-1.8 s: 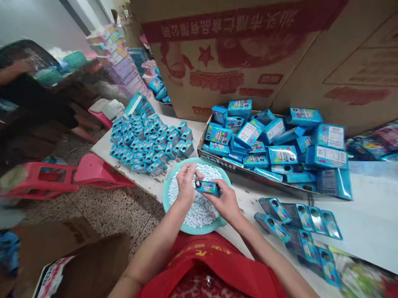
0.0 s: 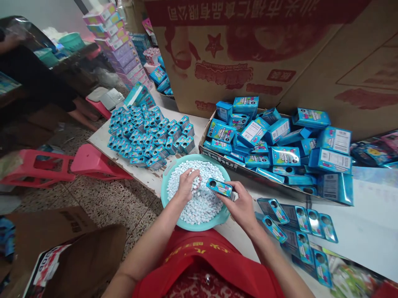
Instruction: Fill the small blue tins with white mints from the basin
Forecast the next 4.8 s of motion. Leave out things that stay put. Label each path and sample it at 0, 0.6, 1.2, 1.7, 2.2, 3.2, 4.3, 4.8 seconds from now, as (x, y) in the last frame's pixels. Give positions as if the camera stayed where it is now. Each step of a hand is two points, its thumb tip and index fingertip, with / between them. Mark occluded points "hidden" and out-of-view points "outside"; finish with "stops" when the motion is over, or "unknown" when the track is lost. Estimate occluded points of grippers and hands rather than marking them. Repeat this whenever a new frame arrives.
small blue tin: (220, 188) (210, 193) (211, 190) (212, 189) (211, 189) (286, 250) (283, 251) (283, 251)
small blue tin: (285, 156) (285, 156) (285, 156) (285, 156) (285, 156) (285, 156) (282, 155) (263, 169)
left hand: (200, 170)/(197, 175) (196, 162)/(196, 170) (197, 160)/(197, 169) (202, 159)/(200, 168) (200, 160)/(198, 168) (209, 177)/(201, 172) (194, 166)/(196, 169) (196, 168)/(198, 170)
right hand: (219, 193)/(223, 185) (206, 194)/(210, 187) (207, 194)/(210, 187) (209, 193)/(213, 186) (206, 193)/(211, 185) (279, 253)/(289, 254) (278, 157)/(294, 151) (271, 163)/(280, 157)

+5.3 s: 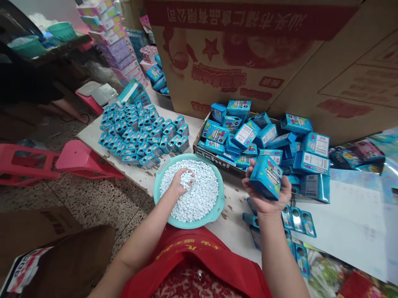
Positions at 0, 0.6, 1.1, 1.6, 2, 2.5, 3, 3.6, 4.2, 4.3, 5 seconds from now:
small blue tin: (266, 177) (240, 190) (205, 187) (202, 187) (202, 186) (202, 186) (200, 184) (203, 186) (214, 184) (214, 184) (203, 186)
left hand: (188, 169)/(190, 171) (189, 169)/(190, 172) (191, 157)/(193, 163) (190, 159)/(191, 165) (195, 158)/(194, 163) (192, 157)/(194, 164) (192, 158)/(194, 165) (185, 156)/(188, 162) (201, 180)/(199, 180) (201, 178)/(196, 180) (193, 162)/(193, 166)
right hand: (285, 174)/(259, 162) (263, 176)/(227, 174) (199, 191)/(205, 182) (196, 191)/(202, 183) (196, 189)/(201, 181) (196, 188)/(201, 180) (195, 188)/(200, 180) (197, 189)/(202, 181) (211, 187)/(215, 180) (211, 187)/(216, 180) (200, 189)/(202, 182)

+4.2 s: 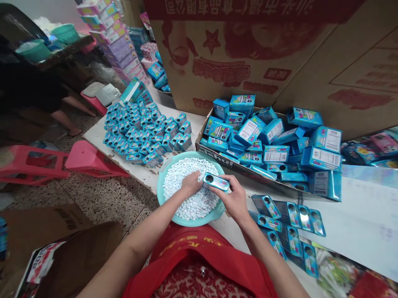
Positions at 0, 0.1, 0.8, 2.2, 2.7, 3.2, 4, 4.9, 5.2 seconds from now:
small blue tin: (216, 183) (216, 183) (205, 185) (207, 184) (245, 193) stops
small blue tin: (250, 130) (250, 130) (250, 130) (250, 130) (250, 130) (250, 130) hidden (217, 187) (206, 184)
left hand: (203, 179)/(201, 178) (203, 176)/(198, 178) (194, 160)/(194, 165) (193, 154)/(196, 164) (196, 171)/(193, 168) (207, 177)/(195, 171) (196, 170)/(197, 172) (189, 164)/(190, 168) (190, 158)/(191, 162)
right hand: (213, 186)/(217, 179) (213, 185)/(218, 179) (202, 188)/(204, 180) (203, 186)/(205, 179) (243, 197)/(250, 190) (252, 185)/(258, 180) unknown

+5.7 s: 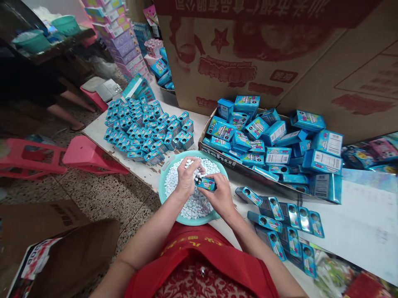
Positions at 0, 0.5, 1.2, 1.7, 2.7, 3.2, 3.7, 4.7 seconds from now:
small blue tin: (206, 184) (204, 183) (203, 181) (205, 180) (221, 180) (218, 183) (208, 185) (207, 180)
left hand: (201, 160)/(197, 161) (198, 159)/(195, 162) (198, 160)/(199, 169) (199, 158)/(201, 167) (207, 176)/(202, 174) (203, 166)/(199, 167) (199, 156)/(197, 163) (196, 153)/(199, 165)
right hand: (199, 185)/(205, 179) (199, 185)/(204, 179) (198, 184)/(203, 178) (199, 182)/(203, 176) (215, 182)/(221, 176) (212, 185)/(218, 178) (201, 187)/(207, 179) (200, 184)/(206, 177)

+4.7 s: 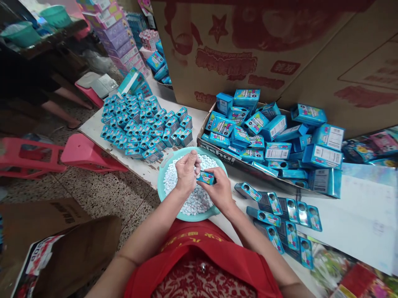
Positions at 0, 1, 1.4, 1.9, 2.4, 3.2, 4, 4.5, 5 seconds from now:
small blue tin: (206, 177) (246, 197) (228, 187) (257, 199) (249, 201) stops
small blue tin: (294, 174) (294, 174) (294, 174) (294, 174) (294, 174) (274, 183) (199, 186) (208, 180) (205, 180)
left hand: (194, 150)/(197, 162) (210, 155)/(206, 166) (215, 155)/(211, 171) (204, 166)/(196, 157) (206, 173)/(200, 167) (193, 160)/(195, 162) unknown
right hand: (199, 182)/(204, 174) (234, 197)/(241, 191) (216, 189)/(222, 183) (249, 201)/(257, 197) (289, 177)/(292, 171) (299, 185)/(285, 175) (181, 204)/(205, 165) (206, 185)/(204, 172) (200, 184)/(203, 173)

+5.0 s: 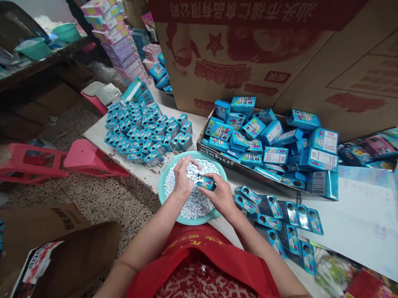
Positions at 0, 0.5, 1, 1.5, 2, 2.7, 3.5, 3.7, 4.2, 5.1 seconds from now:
small blue tin: (205, 182) (204, 181) (205, 181) (205, 177) (221, 182) (218, 180) (203, 183) (204, 181) (203, 179) (206, 177)
left hand: (191, 156)/(191, 161) (195, 156)/(194, 162) (198, 157)/(198, 162) (197, 156)/(198, 160) (202, 166)/(201, 164) (197, 168)/(194, 172) (191, 156)/(193, 162) (192, 153)/(193, 161) (193, 152)/(192, 161) (195, 152)/(193, 160)
right hand: (200, 185)/(202, 176) (199, 186)/(200, 177) (200, 184)/(202, 175) (201, 183)/(203, 173) (218, 187)/(221, 177) (215, 185)/(219, 177) (199, 186)/(201, 176) (199, 184)/(202, 176) (199, 183)/(200, 176) (200, 182)/(204, 174)

